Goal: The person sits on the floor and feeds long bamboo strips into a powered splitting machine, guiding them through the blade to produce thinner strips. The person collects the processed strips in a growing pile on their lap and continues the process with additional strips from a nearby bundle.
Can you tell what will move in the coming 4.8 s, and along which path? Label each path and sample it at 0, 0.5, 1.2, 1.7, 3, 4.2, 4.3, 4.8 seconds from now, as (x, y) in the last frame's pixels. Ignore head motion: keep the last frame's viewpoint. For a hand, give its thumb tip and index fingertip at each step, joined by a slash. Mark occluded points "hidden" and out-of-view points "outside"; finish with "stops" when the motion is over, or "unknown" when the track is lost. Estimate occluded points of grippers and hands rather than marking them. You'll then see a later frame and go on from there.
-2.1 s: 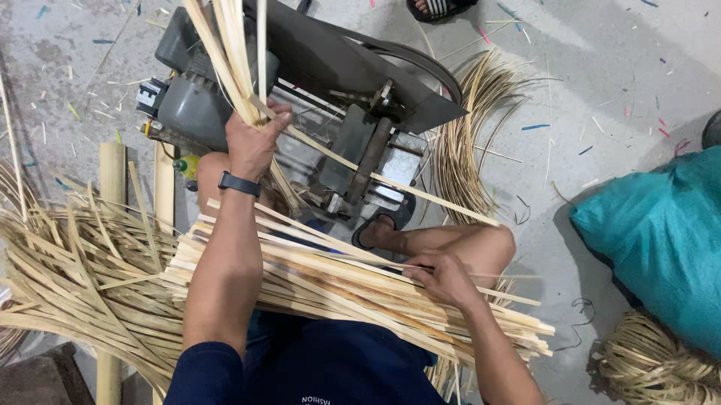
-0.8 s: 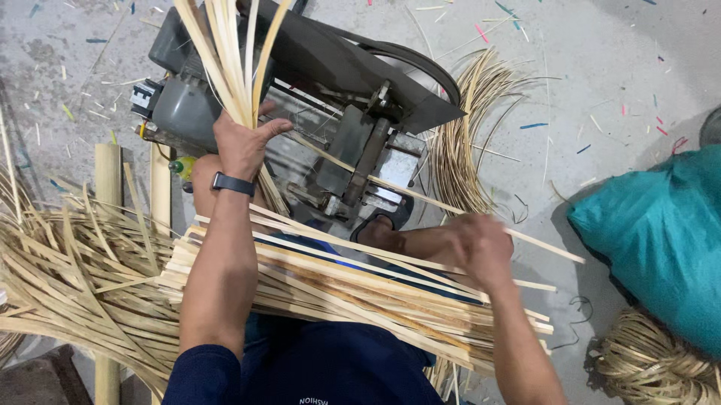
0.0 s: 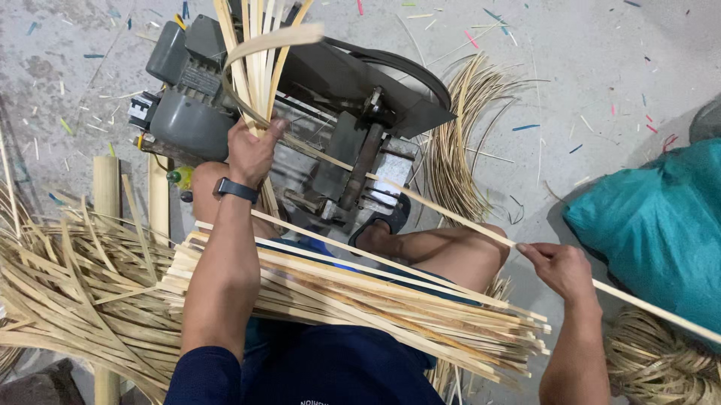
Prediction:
bunch of thin split bamboo strips: (257, 96) (225, 95) (254, 100) (207, 86) (276, 62) hidden hidden hidden
bundle of flat bamboo strips: (349, 295) (349, 295) (349, 295) (349, 295) (349, 295) (354, 294) (360, 292) (386, 285)
pile of curved bamboo shavings: (454, 137) (454, 137) (454, 137) (454, 137) (454, 137) (476, 139) (476, 136) (463, 138)
long bamboo strip: (535, 252) (469, 223) (300, 146) hidden hidden hidden hidden hidden
long bamboo strip: (389, 262) (389, 262) (453, 246) (532, 259) (335, 79) hidden hidden hidden
left hand: (281, 123)/(275, 117) (266, 116)/(249, 115) (283, 128)/(273, 114) (248, 102)/(233, 100) (313, 98)/(293, 77) (371, 302)/(356, 266) (372, 297)/(360, 256) (386, 235)/(380, 227)
right hand: (521, 247)/(529, 248) (461, 226)/(464, 220) (452, 251)/(451, 244) (482, 235)/(486, 230) (372, 224)/(383, 182) (498, 183)/(520, 165) (485, 186)/(500, 168) (429, 254)/(425, 249)

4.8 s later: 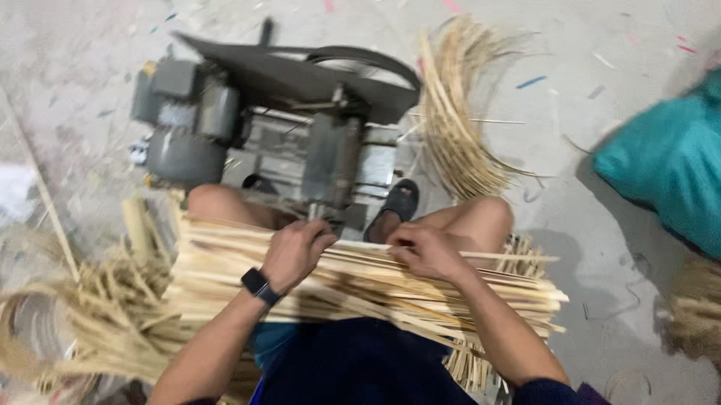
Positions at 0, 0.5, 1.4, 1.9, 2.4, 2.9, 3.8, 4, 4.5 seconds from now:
bundle of flat bamboo strips: (360, 283) (333, 290) stops
long bamboo strip: (434, 251) (532, 224) (355, 176) (261, 100) (195, 106) (203, 76) (135, 86) (144, 108) (222, 77)
long bamboo strip: hidden (341, 240) (345, 237) (489, 210) (458, 213) (342, 183) (112, 104) (166, 141) (210, 78)
long bamboo strip: hidden hidden hidden (339, 241) (339, 241) (400, 237) (428, 200) (377, 191) (253, 126)
left hand: (334, 237)/(328, 230) (279, 178)/(263, 161) (276, 150)/(277, 147) (258, 144)/(260, 139) (214, 118)/(221, 126) (239, 146)/(231, 138) (181, 128)/(191, 130) (182, 132)/(180, 130) (252, 152)/(234, 131)
right hand: (394, 247)/(390, 242) (497, 209)/(505, 209) (382, 243)/(382, 236) (486, 214)/(490, 206) (449, 219)/(448, 207) (410, 243)/(411, 238) (415, 228)/(420, 216) (387, 265)/(387, 254) (480, 231)/(482, 223)

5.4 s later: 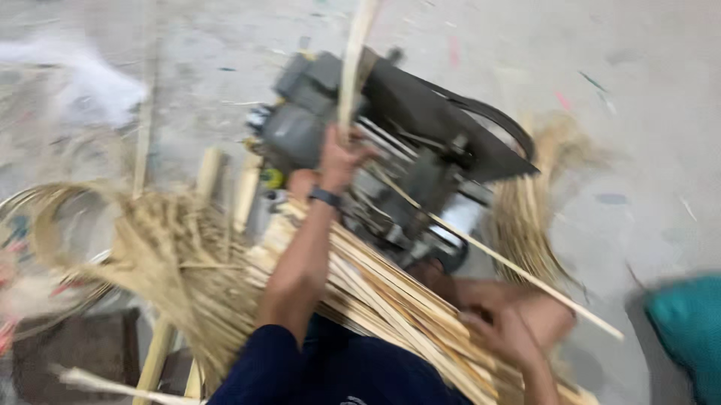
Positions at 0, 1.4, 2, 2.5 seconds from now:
long bamboo strip: (351, 84) (357, 85) (352, 98) (365, 98)
long bamboo strip: hidden (552, 319) (537, 286) (446, 212)
long bamboo strip: hidden (437, 271) (437, 271) (456, 283)
left hand: (374, 146)/(354, 131) (365, 115)/(361, 102) (376, 134)/(371, 129) (386, 159)/(379, 137)
right hand: (469, 319)/(468, 308) (569, 342)/(571, 335) (543, 296)/(548, 289) (472, 298)/(476, 286)

